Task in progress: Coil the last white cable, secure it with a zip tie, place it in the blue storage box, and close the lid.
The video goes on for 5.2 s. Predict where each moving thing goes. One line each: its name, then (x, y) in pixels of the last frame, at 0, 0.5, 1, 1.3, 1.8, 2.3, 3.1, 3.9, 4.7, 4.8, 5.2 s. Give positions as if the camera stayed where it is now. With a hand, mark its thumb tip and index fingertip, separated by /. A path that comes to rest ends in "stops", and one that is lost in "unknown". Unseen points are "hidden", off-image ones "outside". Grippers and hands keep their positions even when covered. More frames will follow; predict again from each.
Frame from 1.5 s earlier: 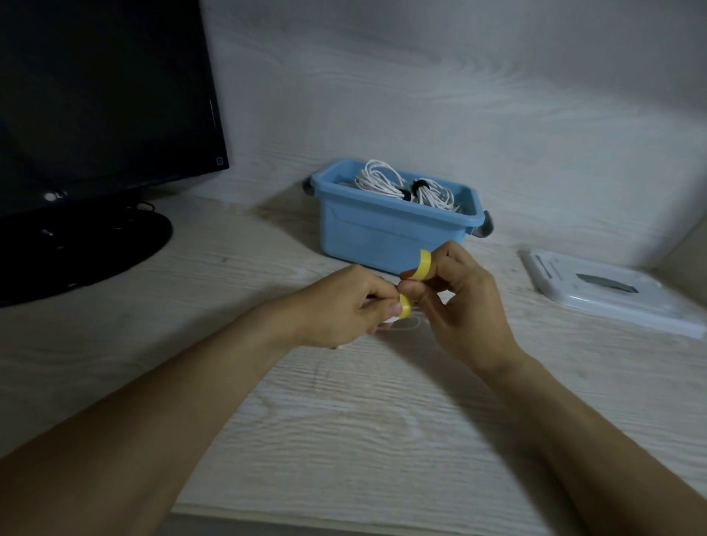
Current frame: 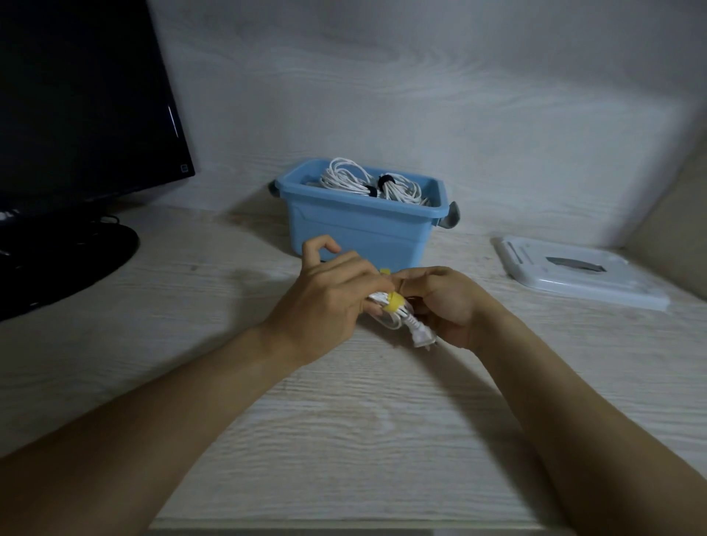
coiled white cable with yellow tie: (392, 308) (363, 283) (344, 283) (351, 288) (364, 309) (365, 308) (366, 301) (355, 301) (313, 162) (305, 169) (315, 170)
left hand: (378, 288)/(390, 283) (366, 270)/(362, 257) (352, 271)/(342, 259) (358, 267)/(351, 262) (366, 287)/(367, 276) (370, 289)/(368, 276) (360, 273)/(372, 259) (348, 238)/(352, 272) (301, 252)/(280, 198) (297, 249)/(273, 197) (300, 206)/(283, 163)
right hand: (388, 294)/(378, 293) (395, 240)/(398, 245) (350, 274)/(362, 260) (359, 280)/(363, 269) (375, 263)/(371, 263) (372, 262)/(372, 263) (375, 262)/(364, 254) (363, 267)/(359, 267) (301, 135)/(313, 136) (301, 152)/(306, 162) (295, 176)/(315, 185)

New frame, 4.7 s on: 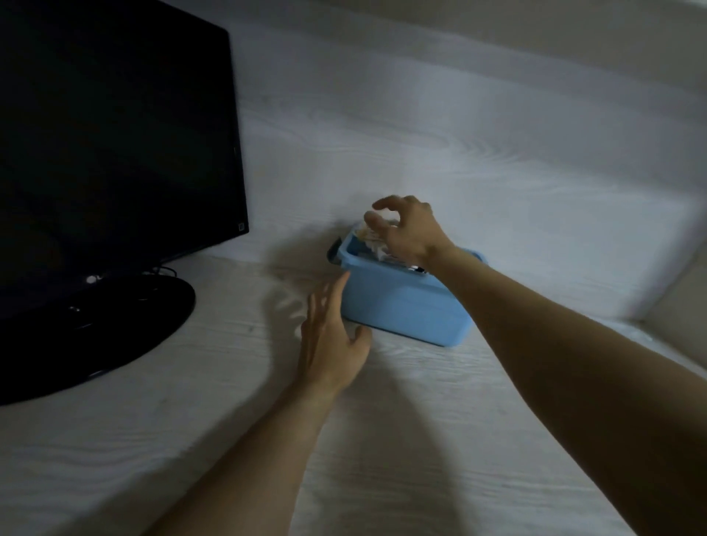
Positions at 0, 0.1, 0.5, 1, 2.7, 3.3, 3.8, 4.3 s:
left hand: (363, 324)/(345, 271) (358, 320)/(338, 269) (366, 281)/(350, 239) (379, 253)/(365, 256) (380, 283)/(346, 247) (371, 295)/(333, 249) (380, 298)/(356, 242) (383, 297)/(364, 246)
right hand: (367, 214)/(372, 212) (362, 227)/(362, 233) (354, 247)/(366, 253) (440, 232)/(426, 215) (369, 248)/(369, 229) (384, 280)/(391, 254) (409, 280)/(416, 250) (476, 261)/(485, 273)

